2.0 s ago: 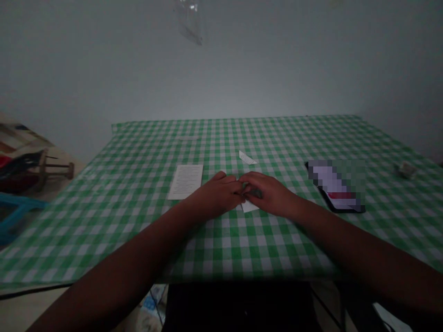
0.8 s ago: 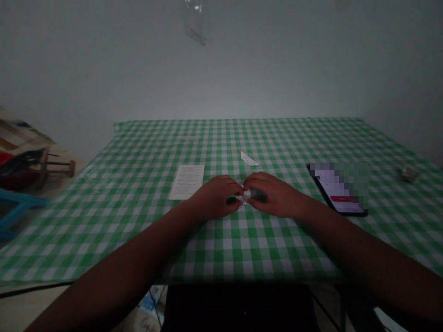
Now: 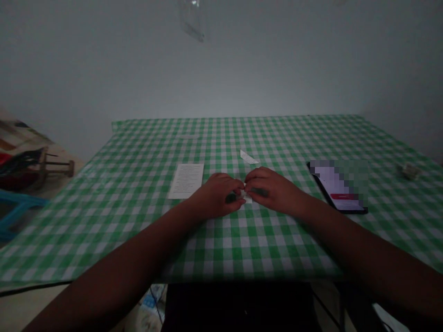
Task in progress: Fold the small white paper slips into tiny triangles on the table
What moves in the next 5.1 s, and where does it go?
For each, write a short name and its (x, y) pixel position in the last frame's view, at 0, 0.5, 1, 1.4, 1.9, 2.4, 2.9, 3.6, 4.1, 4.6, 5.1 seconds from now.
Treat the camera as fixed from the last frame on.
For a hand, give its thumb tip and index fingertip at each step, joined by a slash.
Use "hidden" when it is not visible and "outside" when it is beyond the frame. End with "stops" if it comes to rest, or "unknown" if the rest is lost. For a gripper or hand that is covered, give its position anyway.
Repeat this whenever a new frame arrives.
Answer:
small white folded paper slip: (245, 194) (244, 193) (242, 185) (240, 187) (240, 190) (238, 192) (235, 187) (234, 183) stops
left hand: (243, 203)/(243, 196) (239, 194)/(243, 190) (232, 184)/(237, 181) (231, 189)/(235, 186) (236, 198)/(235, 195) (239, 201)/(237, 192) (236, 193)/(234, 186) (233, 192)/(233, 186) stops
right hand: (249, 194)/(246, 195) (248, 197)/(249, 197) (249, 195)/(248, 193) (253, 195)/(250, 196) (248, 202)/(245, 202) (245, 193)/(243, 192) (245, 191)/(240, 190) (246, 198)/(235, 187) (245, 201)/(236, 184) stops

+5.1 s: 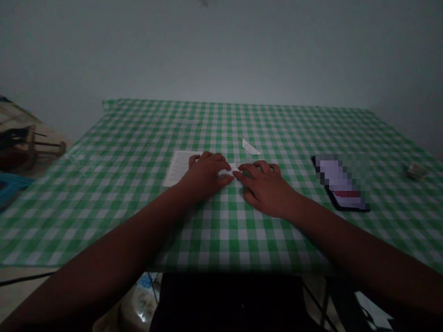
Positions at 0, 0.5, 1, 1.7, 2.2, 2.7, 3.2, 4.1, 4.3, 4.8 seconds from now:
right hand: (245, 190)/(234, 173) (245, 190)/(234, 173) (245, 190)/(234, 173) (245, 190)/(234, 172) (249, 185)/(236, 177) (255, 174)/(247, 167) (245, 174)/(246, 176) (240, 180)/(246, 175) (239, 185)/(245, 175) (250, 183)/(243, 181)

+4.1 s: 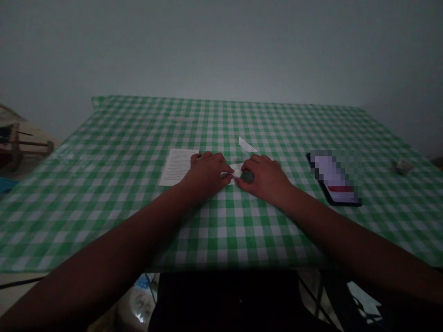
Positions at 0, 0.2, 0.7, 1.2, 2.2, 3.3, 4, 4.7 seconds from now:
left hand: (231, 176)/(232, 174) (232, 176)/(232, 174) (236, 180)/(232, 174) (230, 187)/(232, 174) (222, 178)/(226, 180) (230, 178)/(236, 176) (230, 183)/(233, 175) (236, 194)/(238, 174)
right hand: (237, 178)/(243, 173) (235, 183)/(242, 173) (247, 181)/(240, 179) (250, 170)/(247, 172) (247, 187)/(233, 183) (248, 187)/(235, 188) (248, 181)/(237, 178) (250, 179)/(238, 176)

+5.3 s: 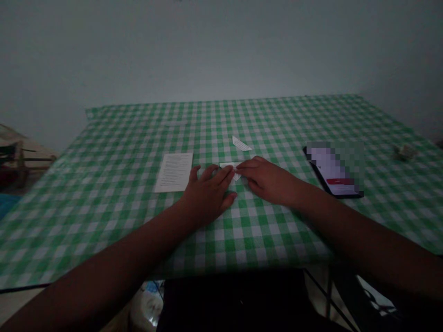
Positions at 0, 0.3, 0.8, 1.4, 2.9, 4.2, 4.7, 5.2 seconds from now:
left hand: (234, 193)/(236, 174) (232, 182)/(236, 170) stops
right hand: (247, 180)/(232, 176) (247, 180)/(234, 177) (247, 184)/(231, 184) (248, 184)/(232, 188) (248, 185)/(231, 186) (249, 184)/(234, 183) (248, 185)/(230, 181) (251, 188)/(233, 188)

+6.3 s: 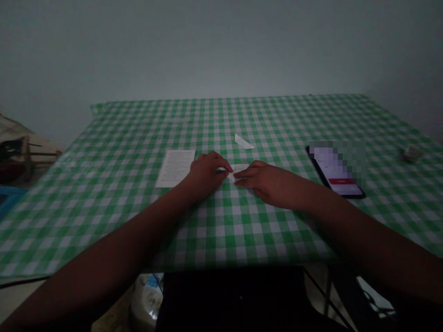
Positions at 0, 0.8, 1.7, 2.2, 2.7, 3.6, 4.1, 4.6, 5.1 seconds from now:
left hand: (224, 172)/(230, 173) (230, 176)/(232, 172) (231, 178)/(233, 173) (233, 180)/(234, 172) (231, 177)/(233, 172) (236, 180)/(233, 172) stops
right hand: (253, 187)/(236, 189) (252, 183)/(233, 184) (249, 184)/(239, 184) (249, 184)/(233, 177) (234, 181)/(235, 180) (246, 180)/(234, 180) (246, 184)/(236, 184) (234, 180)/(236, 181) (240, 183)/(236, 182)

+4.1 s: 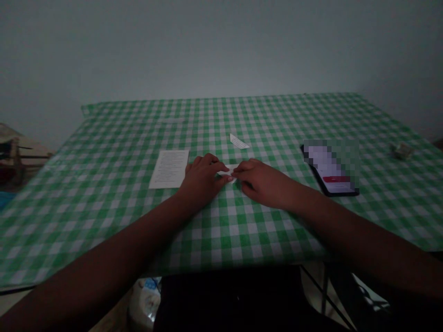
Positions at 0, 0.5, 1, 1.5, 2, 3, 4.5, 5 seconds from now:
small white folded paper slip: (230, 172) (229, 172) (229, 172) (229, 172) (228, 171) (228, 175) (229, 183) (229, 182)
left hand: (229, 178)/(227, 172) (227, 177)/(226, 172) (230, 178)/(227, 172) (227, 176)/(227, 172) (226, 176)/(226, 172) (223, 174)/(230, 172) (225, 192)/(230, 184) (224, 187)/(229, 188)
right hand: (241, 183)/(231, 184) (229, 180)/(231, 181) (235, 182)/(231, 182) (230, 181)/(232, 179) (232, 182)/(226, 178) (230, 182)/(228, 176) (237, 189)/(234, 183) (236, 187)/(234, 187)

